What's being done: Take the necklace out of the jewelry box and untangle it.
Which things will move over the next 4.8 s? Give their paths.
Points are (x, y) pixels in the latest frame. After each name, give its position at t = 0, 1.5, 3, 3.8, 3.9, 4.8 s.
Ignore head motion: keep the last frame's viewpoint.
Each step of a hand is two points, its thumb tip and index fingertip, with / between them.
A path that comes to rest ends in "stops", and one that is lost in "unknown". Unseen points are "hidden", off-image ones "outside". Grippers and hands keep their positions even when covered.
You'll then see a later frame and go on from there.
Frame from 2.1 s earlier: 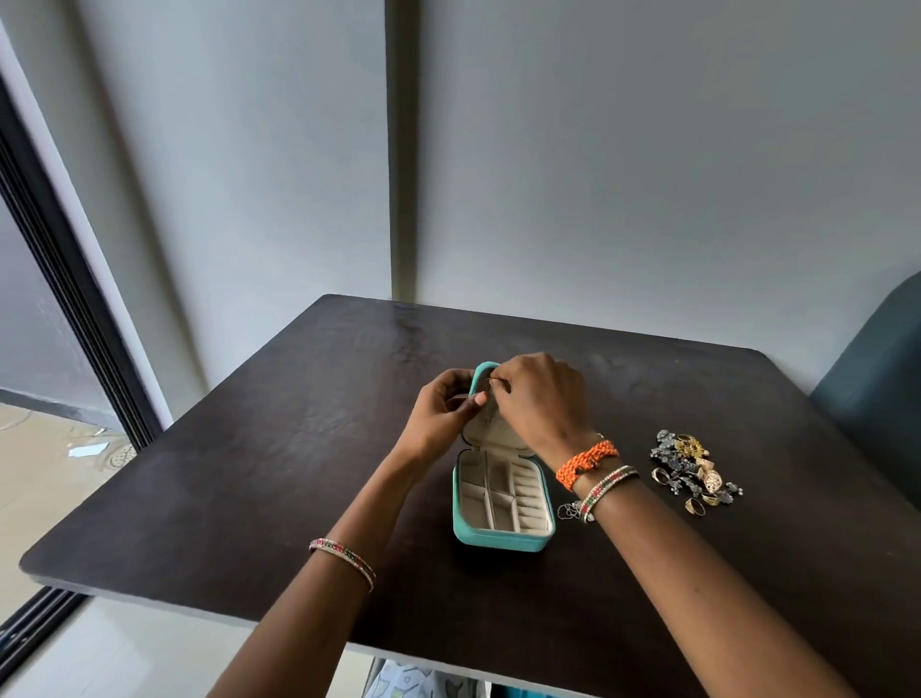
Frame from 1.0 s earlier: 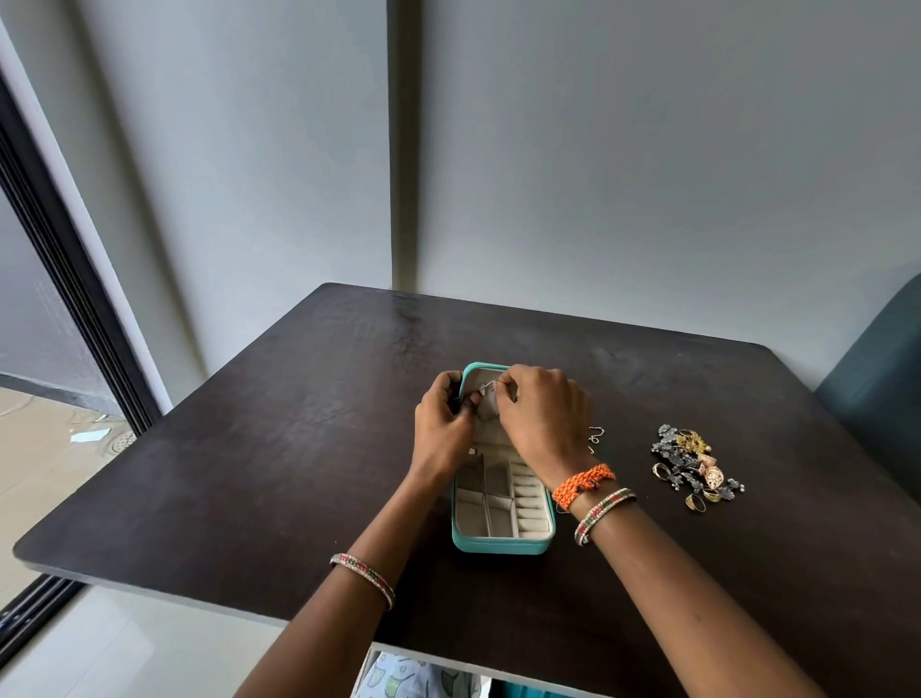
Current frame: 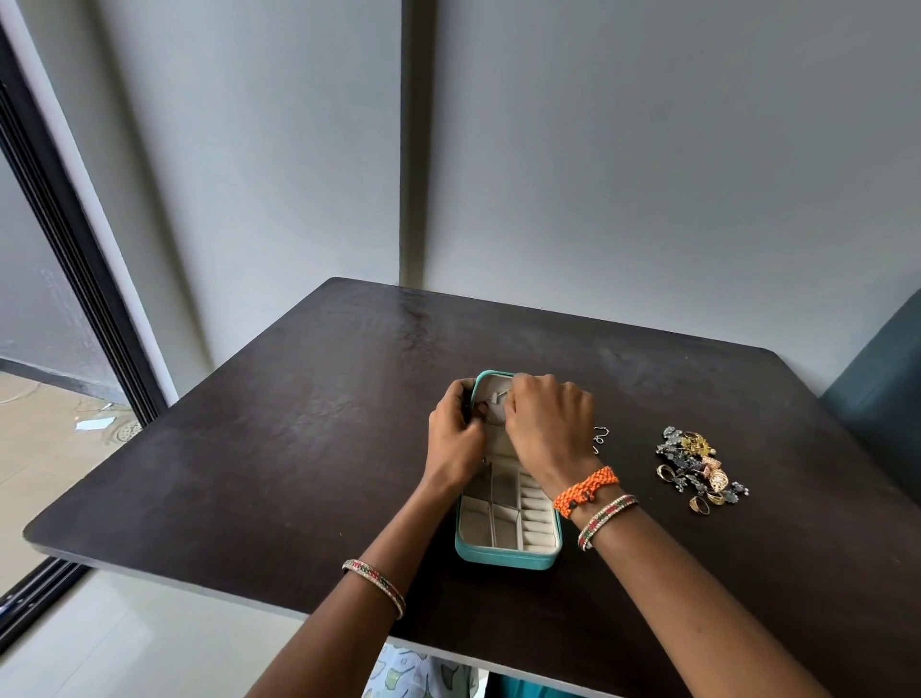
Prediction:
thin chain necklace: (495, 406) (496, 433) stops
left hand: (475, 415)/(489, 390) (481, 414)/(499, 401) stops
right hand: (517, 385)/(516, 395) (515, 420)/(512, 426) (502, 442)/(493, 426) (500, 458)/(488, 453) (505, 449)/(492, 445) (495, 431)/(498, 429)

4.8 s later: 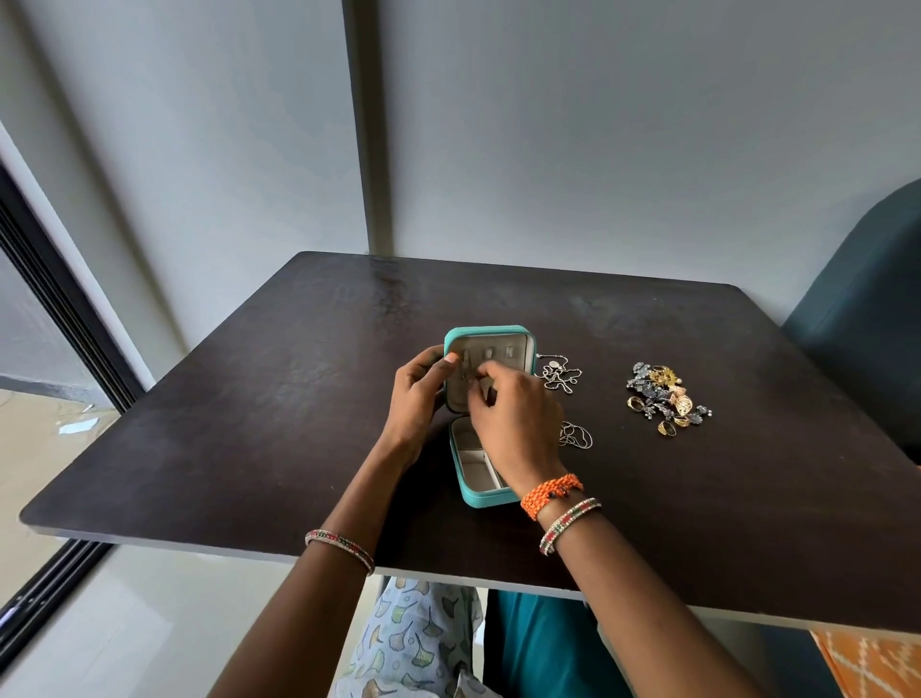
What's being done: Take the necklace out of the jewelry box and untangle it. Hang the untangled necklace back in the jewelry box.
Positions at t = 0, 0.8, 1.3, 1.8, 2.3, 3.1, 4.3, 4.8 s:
silver necklace with small dark pendant: (576, 435) (576, 435) (576, 435) (576, 435) (576, 435) hidden (572, 413) (576, 334)
left hand: (454, 358)/(471, 355) (452, 358)/(467, 354) (459, 365)/(465, 352) (464, 381)/(461, 352) (462, 398)/(461, 354) (443, 366)/(461, 360) (555, 356)/(564, 352) (493, 286)/(487, 302)
right hand: (470, 377)/(473, 375) (476, 387)/(484, 389) (478, 375)/(482, 376) (476, 392)/(478, 395) (485, 391)/(487, 395) (524, 397)/(523, 410) (567, 352)/(574, 350) (586, 275)/(593, 282)

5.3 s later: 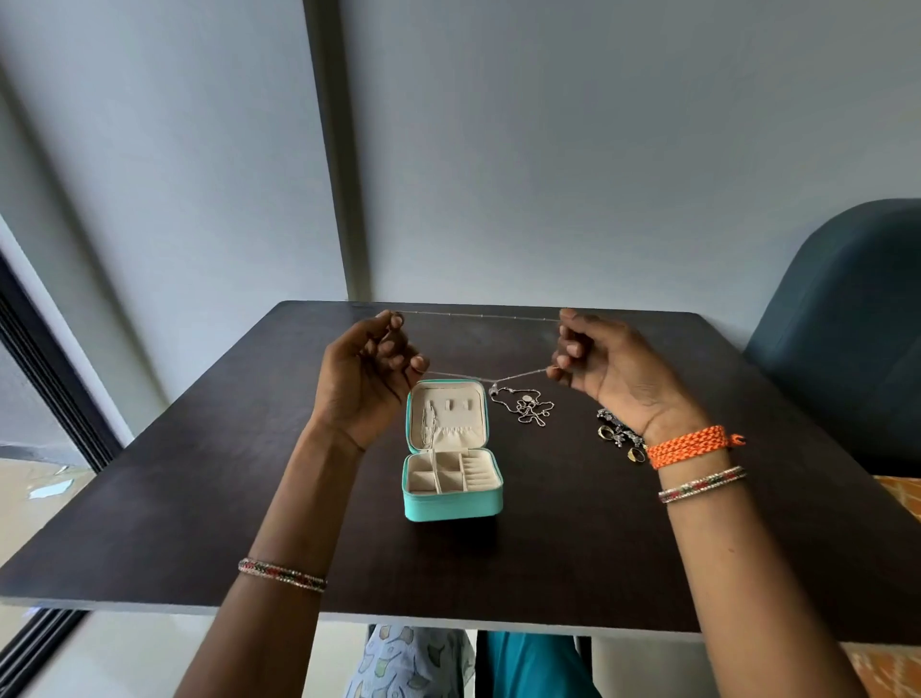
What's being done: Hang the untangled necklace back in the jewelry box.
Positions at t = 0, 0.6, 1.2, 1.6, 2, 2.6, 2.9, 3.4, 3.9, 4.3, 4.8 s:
silver necklace with small dark pendant: (482, 357) (493, 386) (491, 382) (485, 367) (476, 354) (485, 361) (477, 365) (479, 357) (460, 356) (484, 360) (493, 361)
left hand: (394, 318)/(397, 324) (461, 323)/(487, 315) (480, 339)/(495, 356) (481, 334)/(504, 358) (432, 330)/(434, 345) (451, 329)/(459, 325) (457, 327)/(468, 329) (432, 324)/(429, 343) (436, 325)/(456, 313) (472, 338)/(503, 336) (489, 336)/(517, 333)
right hand: (559, 314)/(565, 332) (488, 358)/(462, 347) (494, 333)/(492, 326) (483, 363)/(471, 365) (524, 342)/(524, 356) (512, 344)/(505, 346) (496, 348)/(490, 347) (536, 332)/(534, 336) (497, 373)/(467, 373) (503, 343)/(501, 327) (515, 354)/(511, 340)

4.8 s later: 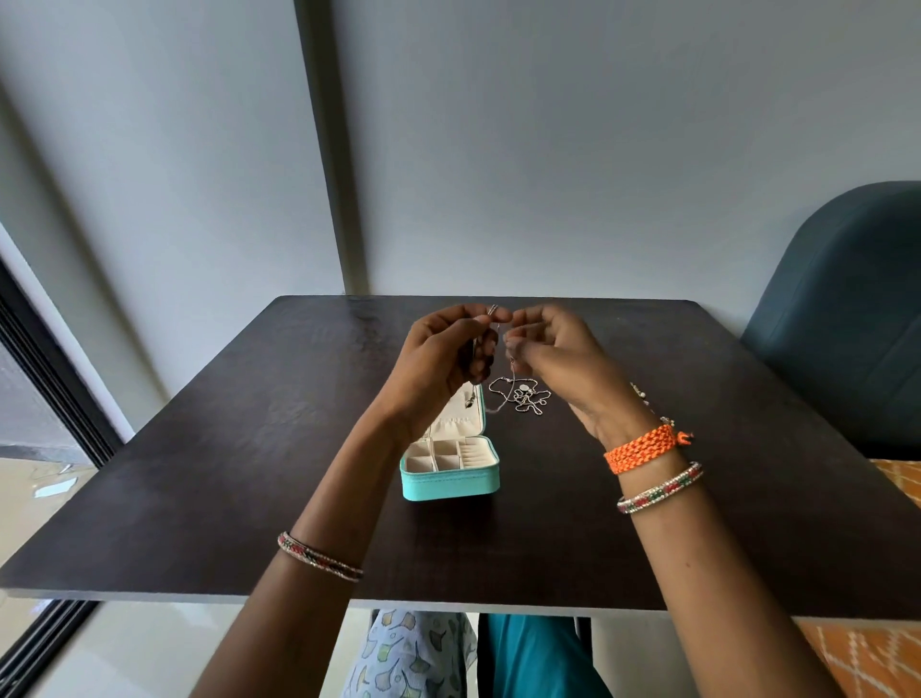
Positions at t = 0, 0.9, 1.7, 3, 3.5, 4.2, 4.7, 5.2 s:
silver necklace with small dark pendant: (486, 348) (462, 334) (481, 366) (477, 361) (473, 373) (457, 384) (460, 397) (467, 410)
left hand: (482, 324)/(510, 320) (453, 313)/(477, 303) (496, 340)/(498, 354) (460, 327)/(467, 337) (484, 335)/(488, 344) (454, 362)/(456, 371) (420, 381)/(429, 396) (419, 380)/(432, 381)
right hand: (509, 342)/(504, 328) (492, 357)/(462, 357) (499, 332)/(489, 325) (493, 364)/(493, 364) (489, 354)/(475, 346) (468, 356)/(469, 363) (467, 367)/(470, 372) (471, 385)/(474, 386)

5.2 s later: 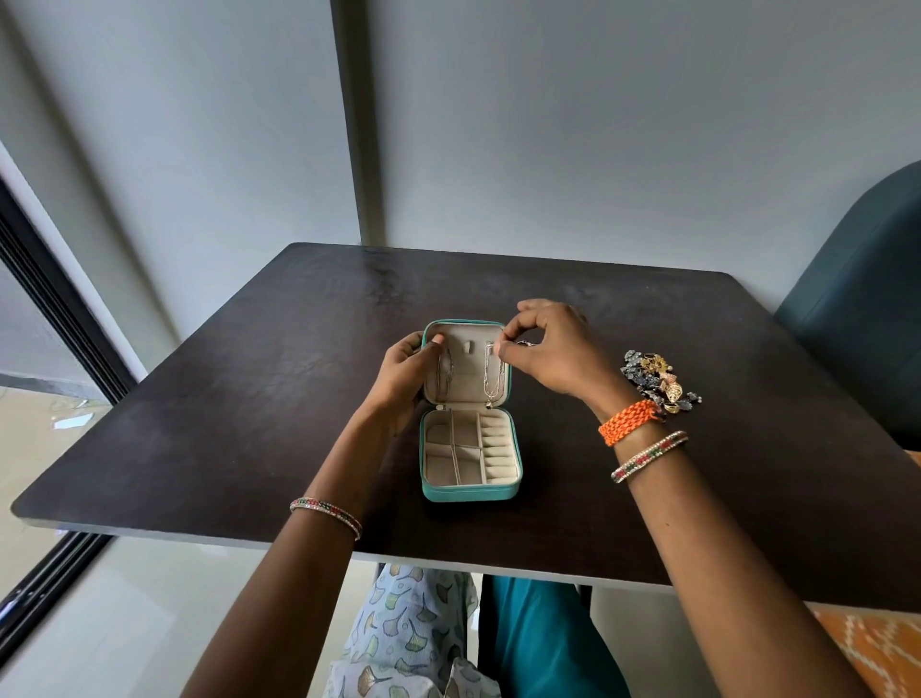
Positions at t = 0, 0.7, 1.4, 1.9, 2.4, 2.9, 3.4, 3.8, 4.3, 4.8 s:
silver necklace with oval pendant: (541, 361) (541, 361) (541, 361) (541, 361) (541, 361) (541, 361) (542, 357) (545, 357) (559, 376) (561, 368)
left hand: (439, 338)/(452, 339) (442, 340)/(455, 337) (444, 342)/(455, 340) (441, 339)/(453, 339) (442, 345)/(449, 343) (441, 344)/(428, 332) (441, 352)/(426, 339) (436, 357)/(416, 339) (483, 315)/(501, 300) (483, 336)/(507, 328)
right hand: (496, 347)/(499, 348) (499, 343)/(498, 341) (513, 358)/(511, 360) (522, 376)/(502, 368) (544, 380)/(512, 355) (534, 363)/(528, 348) (539, 367)/(548, 365) (538, 374)/(547, 370) (547, 365)/(540, 368) (543, 392)/(548, 386)

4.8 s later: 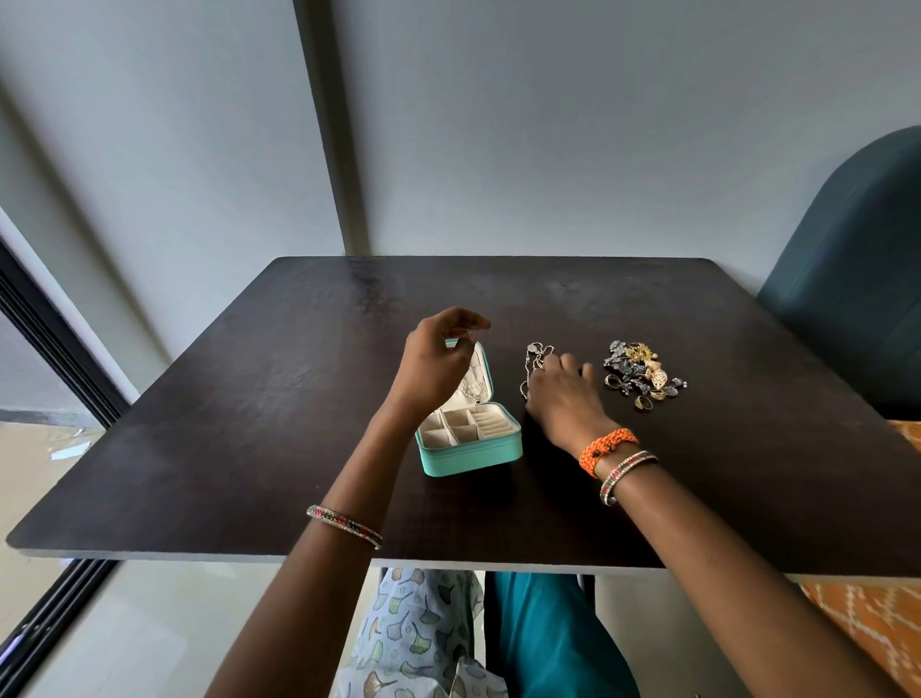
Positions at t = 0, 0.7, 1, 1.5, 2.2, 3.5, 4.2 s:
silver necklace with oval pendant: (535, 363) (552, 365) (564, 365) (575, 342) (547, 362) (506, 290) (498, 298)
left hand: (466, 337)/(489, 327) (546, 340)/(543, 332) (563, 326)/(561, 339) (484, 248)/(487, 264) (521, 258)/(535, 281) (399, 213)/(441, 231) (423, 245)/(438, 250)
right hand: (530, 388)/(535, 382) (566, 305)/(556, 320) (566, 293)/(561, 298) (728, 238)/(710, 226) (536, 256)/(520, 253) (538, 311)/(541, 316) (539, 300)/(535, 292)

